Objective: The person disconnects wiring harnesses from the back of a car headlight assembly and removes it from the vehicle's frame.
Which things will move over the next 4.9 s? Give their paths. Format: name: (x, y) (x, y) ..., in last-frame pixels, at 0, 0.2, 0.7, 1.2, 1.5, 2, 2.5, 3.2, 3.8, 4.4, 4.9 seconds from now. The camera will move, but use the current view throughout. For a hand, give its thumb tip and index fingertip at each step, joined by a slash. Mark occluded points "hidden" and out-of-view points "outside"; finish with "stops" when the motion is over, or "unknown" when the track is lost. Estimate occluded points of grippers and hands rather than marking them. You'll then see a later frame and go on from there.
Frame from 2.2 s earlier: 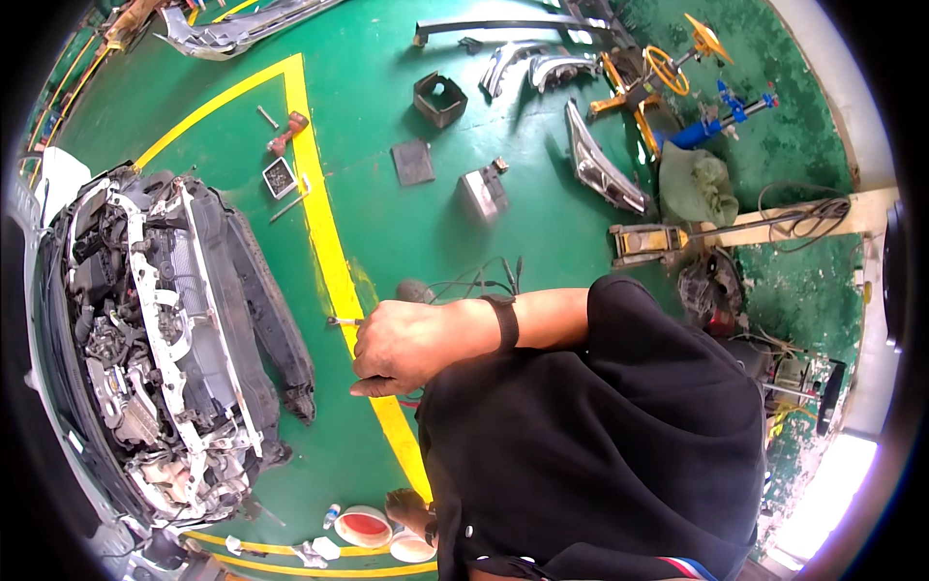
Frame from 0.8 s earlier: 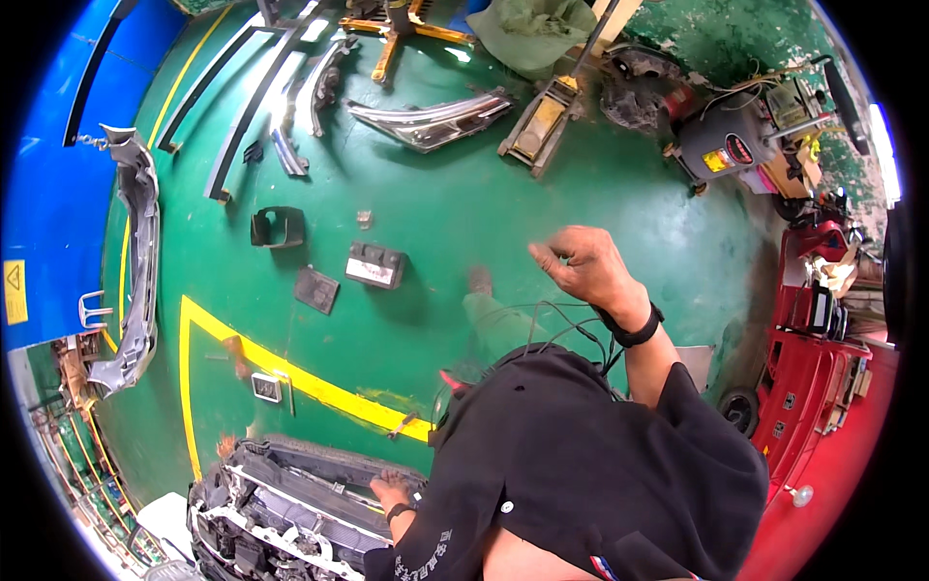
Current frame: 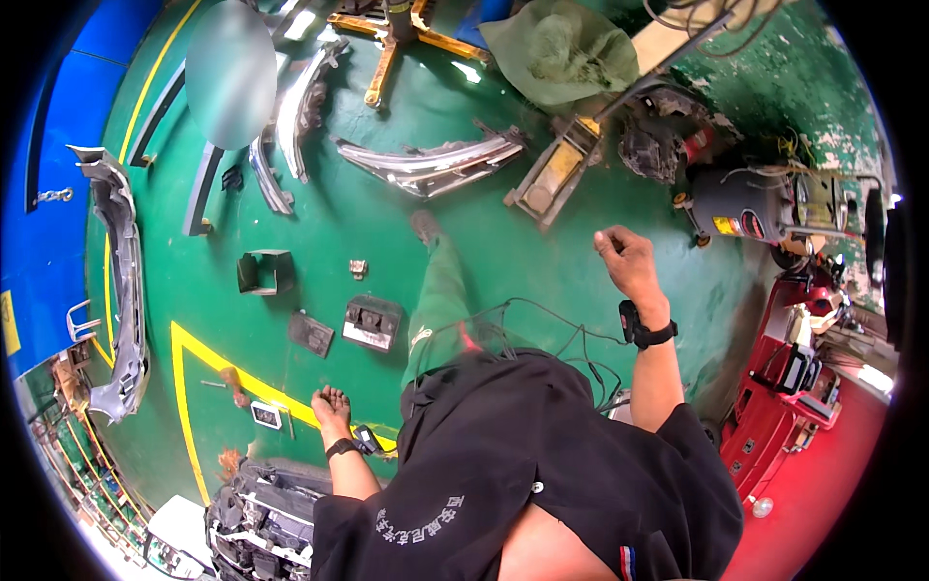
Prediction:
car headlight assembly: (428, 168) (428, 168) (428, 168) (431, 178) (430, 180) (393, 238) (495, 317) (593, 423) (599, 501) (571, 556) outside
left hand: (317, 398)/(323, 391) (308, 316)/(323, 317) (356, 187)/(358, 212) (365, 166)/(365, 184) (362, 179)/(364, 192) (285, 263)/(303, 283) (469, 472)/(479, 450) (608, 510)/(598, 485) (637, 534)/(625, 524) (625, 565)/(608, 560) outside
right hand: (601, 238)/(606, 244) (586, 180)/(590, 183) (520, 145)/(523, 145) (494, 147)/(504, 142) (504, 151)/(512, 147) (477, 122)/(485, 114) (403, 165)/(395, 153) (495, 373)/(465, 350) (508, 494)/(493, 486) (495, 551)/(482, 550) (482, 568)/(474, 567)

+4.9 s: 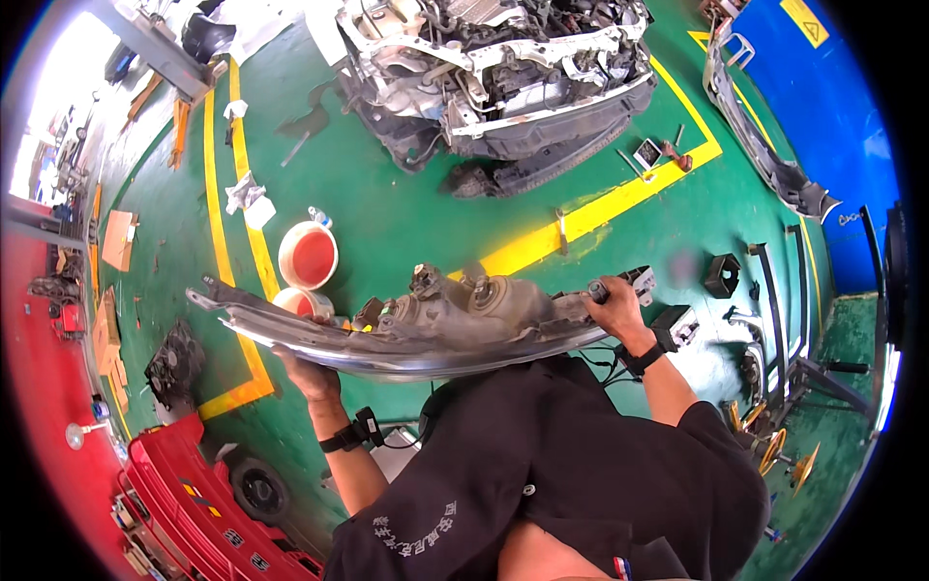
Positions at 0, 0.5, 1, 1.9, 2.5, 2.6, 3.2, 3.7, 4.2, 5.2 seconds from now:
car headlight assembly: (433, 331) (389, 238) (350, 175) (344, 118) (371, 103) (376, 102) (379, 106) (386, 108) (392, 102) (400, 97)
left hand: (269, 348)/(300, 314) (218, 279)/(250, 257) (217, 173)/(247, 163) (238, 108)/(261, 104) (286, 80)/(303, 90) (296, 77)/(311, 87) (314, 66)/(326, 80) (331, 56)/(344, 77) (343, 44)/(348, 71) (346, 46)/(359, 68)
right hand: (588, 296)/(600, 289) (512, 197)/(522, 194) (474, 165)/(486, 160) (465, 130)/(475, 133) (489, 119)/(501, 124) (493, 115)/(504, 121) (506, 121)/(517, 130) (514, 125)/(523, 133) (517, 130)/(528, 137) (527, 125)/(538, 134)

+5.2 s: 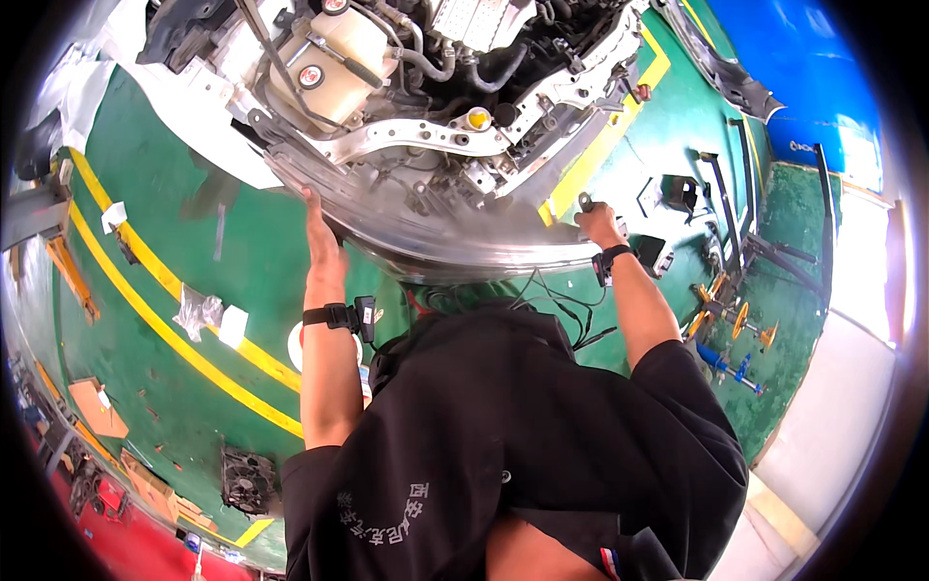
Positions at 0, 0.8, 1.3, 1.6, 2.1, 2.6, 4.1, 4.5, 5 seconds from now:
car headlight assembly: (428, 229) (407, 217) (401, 210) (404, 204) (406, 201) (405, 216) (423, 264) (422, 277) (404, 290)
left hand: (304, 187)/(322, 186) (279, 185)/(286, 184) (271, 186)/(278, 185) (275, 174)/(279, 179) (273, 168)/(284, 172) (268, 209)/(285, 194) (299, 320)/(328, 306) (324, 336)/(340, 334) (331, 337)/(347, 339)
right hand: (581, 215)/(587, 215) (560, 198)/(565, 202) (547, 188)/(549, 191) (546, 177)/(550, 180) (544, 170)/(546, 172) (547, 197)/(552, 198) (536, 200)/(541, 197) (538, 205)/(534, 187) (391, 203)/(378, 187)

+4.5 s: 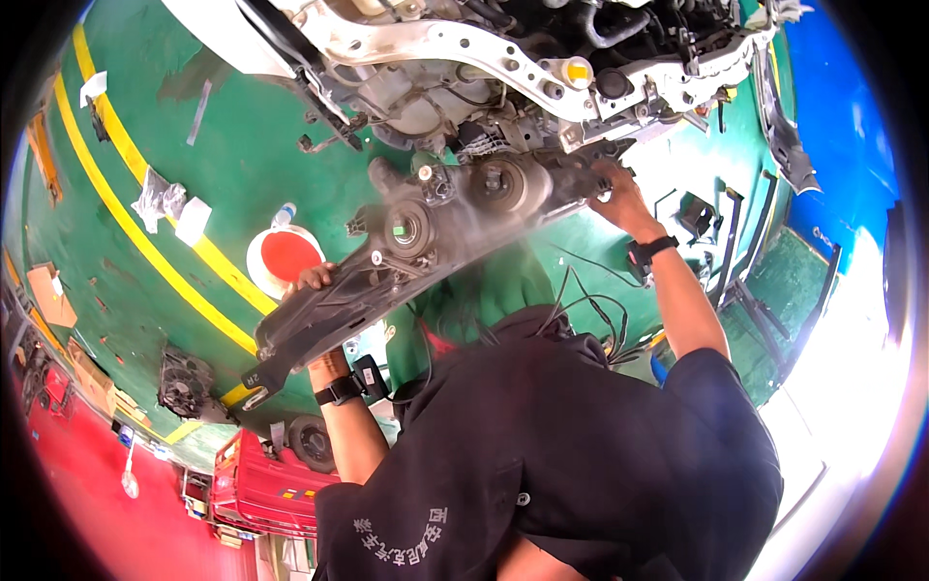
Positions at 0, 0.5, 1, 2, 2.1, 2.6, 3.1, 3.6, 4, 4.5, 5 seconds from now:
car headlight assembly: (433, 240) (408, 253) (395, 260) (410, 258) (410, 259) (410, 259) (412, 259) (410, 259) (412, 265) (409, 260) (398, 254)
black wiring harness with connectors: (380, 123) (380, 123) (380, 128) (415, 136) (419, 130) (419, 126) (404, 123) (374, 126) (408, 126) stops
left hand: (289, 284)/(311, 286) (299, 292)/(319, 298) (302, 295)/(325, 300) (302, 300)/(323, 303) (302, 303)/(323, 306) (302, 301)/(323, 305) (299, 302)/(319, 307) (301, 301)/(317, 308) (298, 301)/(316, 308) (301, 297)/(320, 303) (299, 289)/(319, 297)
right hand: (591, 195)/(595, 174) (418, 131)/(407, 105) (377, 140)/(373, 128) (403, 136)/(394, 120) (409, 131)/(406, 121) (406, 124)/(398, 118) (406, 124)/(377, 115) (390, 123)/(385, 116) (405, 124)/(396, 133) (423, 119)/(403, 116) (419, 125)/(400, 122)

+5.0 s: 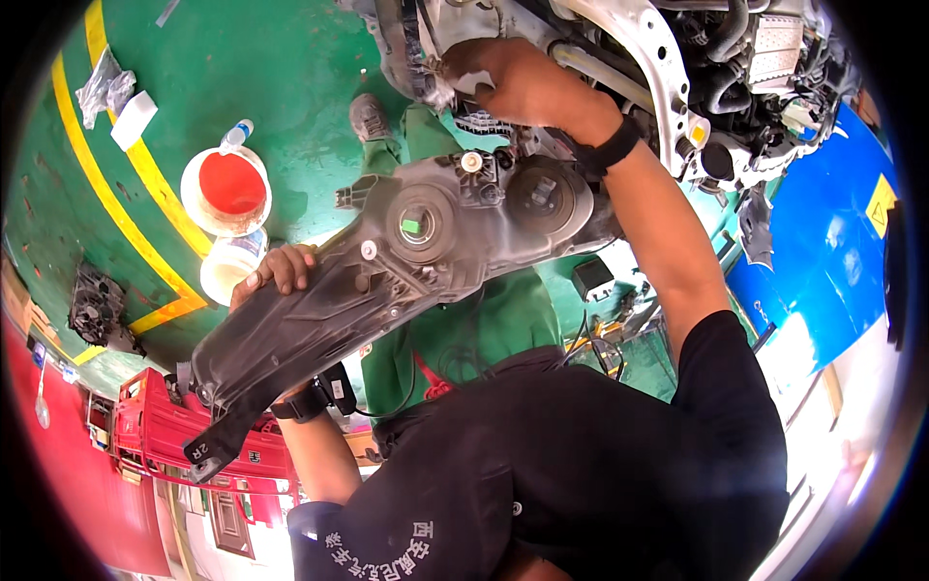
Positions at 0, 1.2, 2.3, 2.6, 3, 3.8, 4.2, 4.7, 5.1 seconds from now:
car headlight assembly: (406, 254) (413, 246) (391, 230) (387, 229) (392, 228) (415, 223) stops
black wiring harness with connectors: (447, 81) (473, 70) (476, 64) (474, 58) (477, 56) (514, 67) (511, 62) (508, 62) (500, 53)
left hand: (254, 276)/(282, 291) (253, 246)/(271, 279) (250, 204)/(260, 238) (249, 198)/(261, 232) (249, 203)/(259, 237) (238, 202)/(246, 237) (243, 200)/(250, 238) stops
right hand: (482, 86)/(455, 71) (502, 97)/(477, 69) (511, 76)/(486, 46) (494, 66)/(482, 40) (507, 50)/(507, 47) (521, 127)/(513, 110) (523, 125)/(516, 106) (528, 117)/(524, 88) (536, 105)/(528, 67)

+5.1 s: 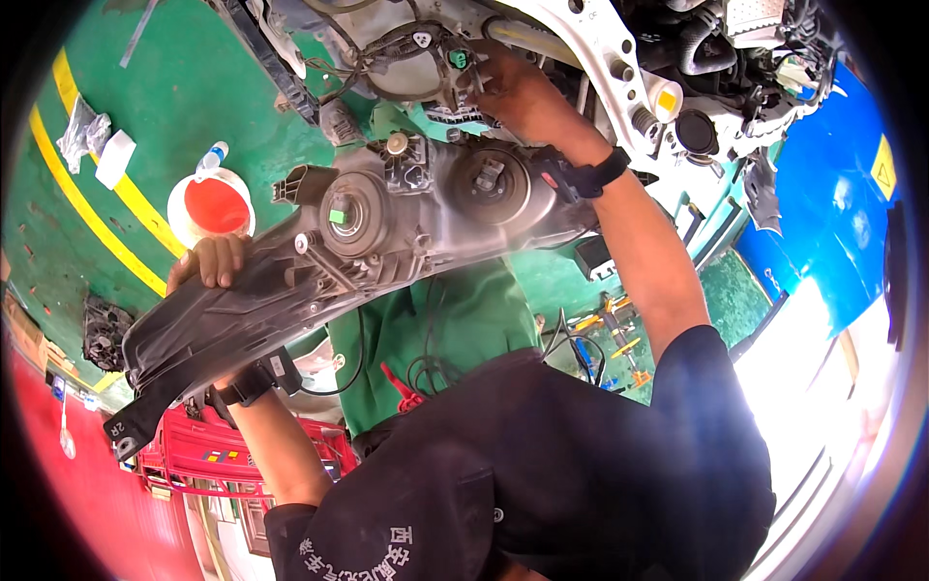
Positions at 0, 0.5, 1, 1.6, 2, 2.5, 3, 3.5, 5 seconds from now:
car headlight assembly: (360, 241) (357, 241) (358, 241) (353, 242) (348, 237) (343, 224) (341, 224) (343, 223) (329, 225)
black wiring harness with connectors: (433, 44) (404, 49) (414, 47) (417, 66) (421, 61) (403, 68) (394, 79) (395, 80) (394, 88)
left hand: (190, 250)/(204, 285) (187, 253)/(202, 286) (190, 255)/(204, 290) (190, 250)/(204, 285) (185, 237)/(197, 270) (179, 206)/(185, 240) (180, 201)/(183, 234) (181, 200)/(184, 234) (173, 192)/(177, 223)
right hand: (480, 94)/(467, 52) (481, 87)/(423, 47) (432, 66)/(434, 59) (425, 96)/(421, 87) (446, 104)/(419, 88) (390, 25)/(377, 59) (395, 127)/(401, 115) (399, 137)/(419, 122) (395, 136)/(415, 116)

